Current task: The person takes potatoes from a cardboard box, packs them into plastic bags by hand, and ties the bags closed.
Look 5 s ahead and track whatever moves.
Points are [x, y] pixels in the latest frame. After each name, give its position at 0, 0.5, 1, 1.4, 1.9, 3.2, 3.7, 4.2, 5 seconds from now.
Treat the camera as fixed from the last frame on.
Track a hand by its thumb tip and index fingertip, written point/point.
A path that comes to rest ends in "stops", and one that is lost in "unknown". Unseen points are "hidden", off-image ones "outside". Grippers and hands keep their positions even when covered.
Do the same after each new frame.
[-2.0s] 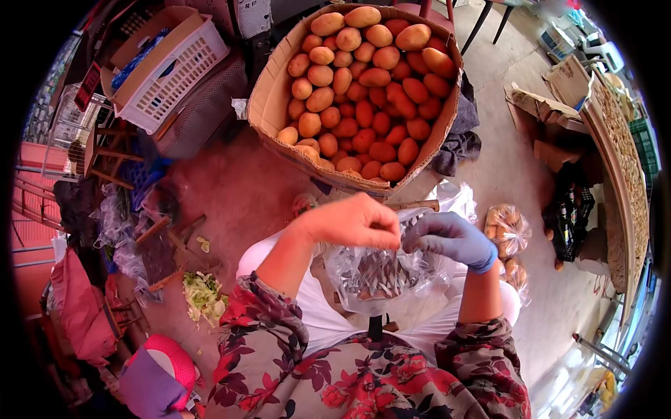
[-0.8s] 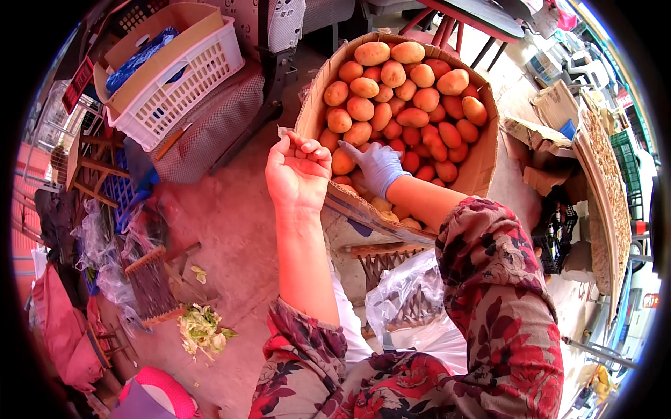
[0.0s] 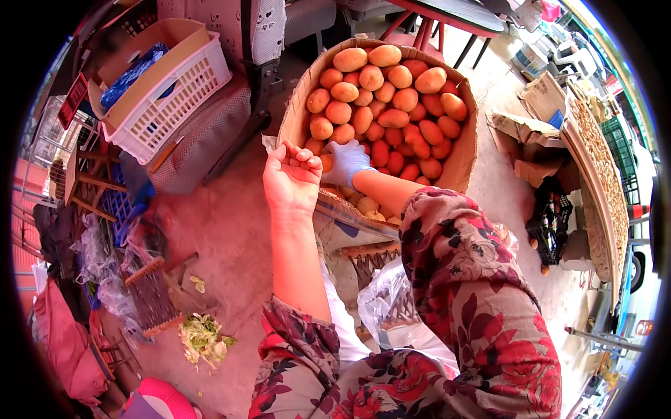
round potato with dark spots: [326, 162] [326, 163] [326, 164] [361, 167] [442, 208] [486, 229] [482, 228] [481, 220] [504, 185]
round yellow potato: hidden hidden hidden hidden [468, 179] [472, 194] [472, 191] [468, 181] [457, 169]
left hand: [280, 145]/[285, 146] [284, 143]/[289, 144] [270, 146]/[275, 146] [331, 133]/[335, 131] [415, 163]/[435, 169] [476, 182]/[473, 188] [469, 179]/[472, 189] [457, 164]/[472, 184] [446, 154]/[452, 151]
right hand: [322, 177]/[331, 151] [320, 172]/[332, 150] [327, 181]/[336, 155] [363, 190]/[362, 142] [473, 199]/[478, 162] [485, 198]/[475, 185] [484, 200]/[474, 182] [492, 190]/[484, 181] [501, 179]/[472, 176]

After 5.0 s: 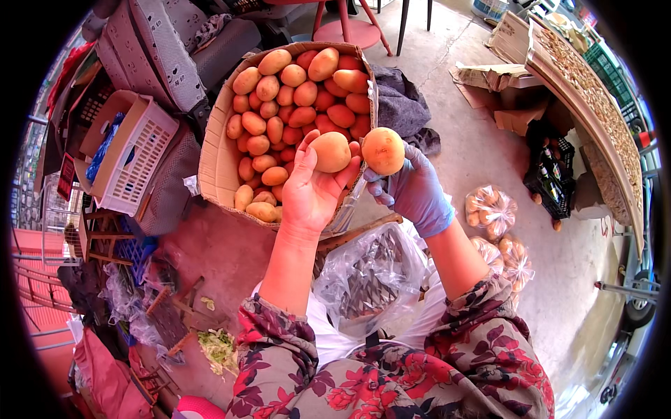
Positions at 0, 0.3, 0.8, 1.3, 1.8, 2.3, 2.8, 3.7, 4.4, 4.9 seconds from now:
clear plastic bag: [370, 278] [370, 278] [370, 278] [370, 278] [370, 278] [370, 278] [370, 278] [370, 278] [360, 269] [359, 274]
round potato with dark spots: [383, 151] [383, 157] [361, 170] [354, 166] [354, 162] [364, 170] [360, 161] [364, 192] [355, 272] [364, 284]
round yellow potato: [330, 152] [344, 195] [356, 215] [351, 211] [349, 207] [352, 206] [354, 206] [351, 234] [354, 295] [355, 301]
left hand: [305, 143]/[321, 135] [341, 162]/[345, 152] [384, 193]/[360, 150] [372, 182]/[351, 150] [368, 178]/[350, 147] [374, 191]/[357, 148] [369, 176]/[357, 148] [364, 203]/[357, 172] [365, 273]/[353, 261] [366, 279]/[355, 264]
right hand: [406, 142]/[365, 151] [405, 143]/[364, 152] [384, 183]/[375, 152] [378, 177]/[378, 160] [374, 169]/[366, 150] [384, 175]/[372, 164] [384, 168]/[372, 151] [397, 178]/[405, 178] [379, 267]/[380, 260] [372, 280]/[373, 268]

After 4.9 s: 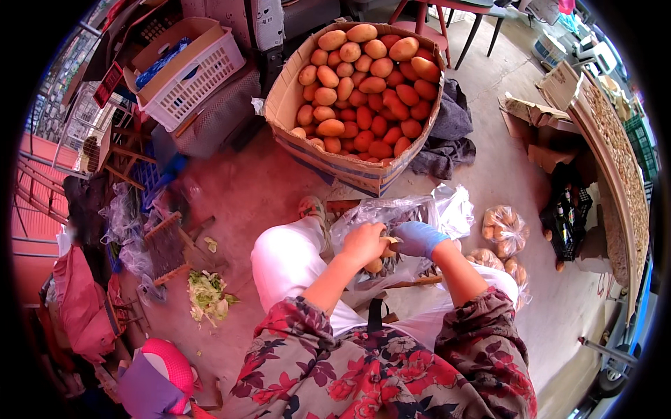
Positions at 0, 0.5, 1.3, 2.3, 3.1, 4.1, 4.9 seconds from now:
oval yellow potato: hidden [321, 112] [331, 87] [498, 319] [494, 304] [470, 292] [454, 298]
oval blemished potato: hidden hidden [336, 122] hidden hidden [446, 330] [479, 321]
left hand: [388, 245]/[381, 229] [260, 102]/[263, 101] [333, 101]/[328, 86] [498, 318]/[504, 300] [500, 304]/[501, 295] [476, 283]/[477, 271] [454, 285]/[472, 276]
right hand: [394, 248]/[396, 239] [329, 125]/[322, 114] [332, 136]/[315, 109] [498, 345]/[511, 331] [484, 324]/[493, 319] [469, 316]/[486, 294] [493, 335]/[495, 297]

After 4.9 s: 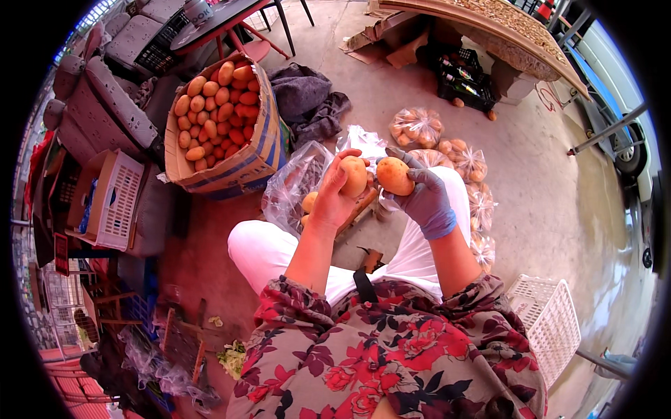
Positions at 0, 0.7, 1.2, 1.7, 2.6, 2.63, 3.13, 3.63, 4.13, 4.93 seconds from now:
oval yellow potato: [352, 176] [348, 202] [328, 199] [332, 198] [333, 200] [332, 200] [336, 213] [326, 211] [325, 203] [361, 210]
oval blemished potato: [394, 176] [379, 202] [356, 192] [360, 192] [350, 192] [351, 192] [359, 197] [353, 204] [350, 198] hidden
left hand: [332, 163]/[355, 152] [326, 188]/[359, 181] [308, 185]/[334, 179] [312, 184]/[337, 180] [321, 186]/[336, 181] [318, 185]/[334, 181] [311, 199]/[341, 191] [304, 197]/[334, 191] [301, 187]/[332, 182] [344, 190]/[362, 195]
right hand: [415, 173]/[391, 150] [392, 165]/[387, 164] [371, 209]/[373, 189] [366, 206]/[375, 189] [358, 212]/[361, 194] [358, 212]/[363, 192] [354, 213]/[362, 184] [360, 228]/[361, 194] [375, 203]/[377, 189] [366, 231]/[367, 214]

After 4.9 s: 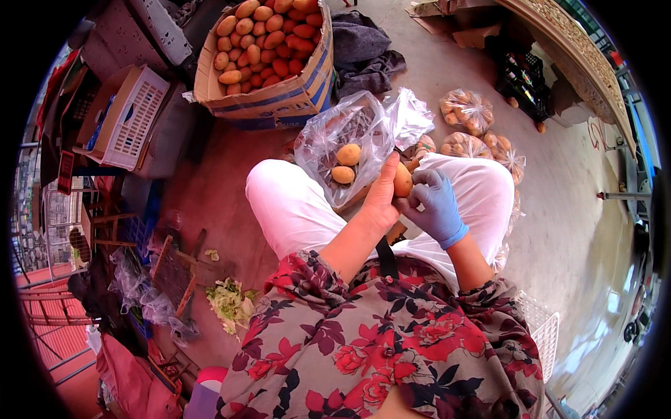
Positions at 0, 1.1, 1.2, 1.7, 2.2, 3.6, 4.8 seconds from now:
oval yellow potato: [401, 179] [353, 145] [349, 143] stops
oval blemished potato: hidden [354, 142] [356, 140] [367, 128] stops
long lumpy potato: hidden hidden hidden hidden hidden [343, 141] [329, 153]
small oval potato: hidden hidden hidden hidden [293, 72] [395, 129] [384, 151]
left hand: [392, 153]/[406, 164] [329, 132]/[336, 137] [315, 119]/[324, 121] [211, 80]/[215, 75] [196, 87]/[199, 83] [312, 135]/[363, 127] [305, 145]/[346, 134]
right hand: [403, 203]/[411, 186] [351, 145]/[362, 129] [346, 130]/[356, 121] [295, 47]/[298, 33] [301, 73]/[300, 60] [415, 123]/[386, 112] [385, 150]/[376, 140]

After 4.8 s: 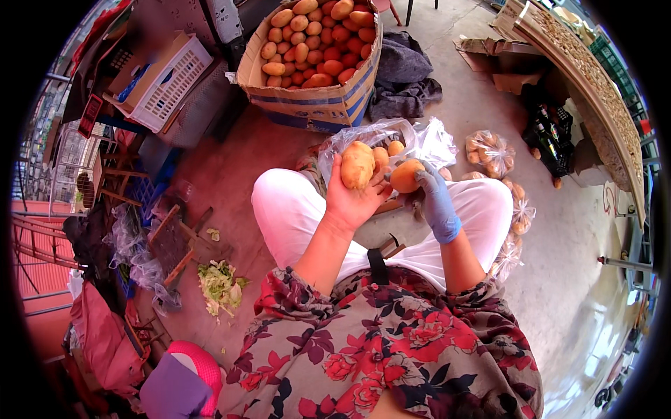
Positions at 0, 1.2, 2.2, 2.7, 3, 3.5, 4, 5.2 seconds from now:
long lumpy potato: [356, 166] [364, 208] [350, 169] stops
small oval potato: [408, 176] [393, 226] [389, 188] [390, 191] [392, 190] [387, 194] [387, 190] [381, 186]
left hand: [336, 153]/[376, 152] [360, 195]/[372, 199] [387, 197]/[388, 168] [398, 205]/[392, 174] [400, 207]/[394, 175] [400, 213]/[393, 182] [397, 202]/[391, 178] [364, 174]/[383, 172]
right hand: [409, 175]/[402, 164] [384, 227]/[391, 221] [386, 209]/[389, 169] [392, 213]/[401, 188] [389, 211]/[411, 191] [391, 217]/[398, 188] [388, 210]/[405, 186] [385, 207]/[394, 179]

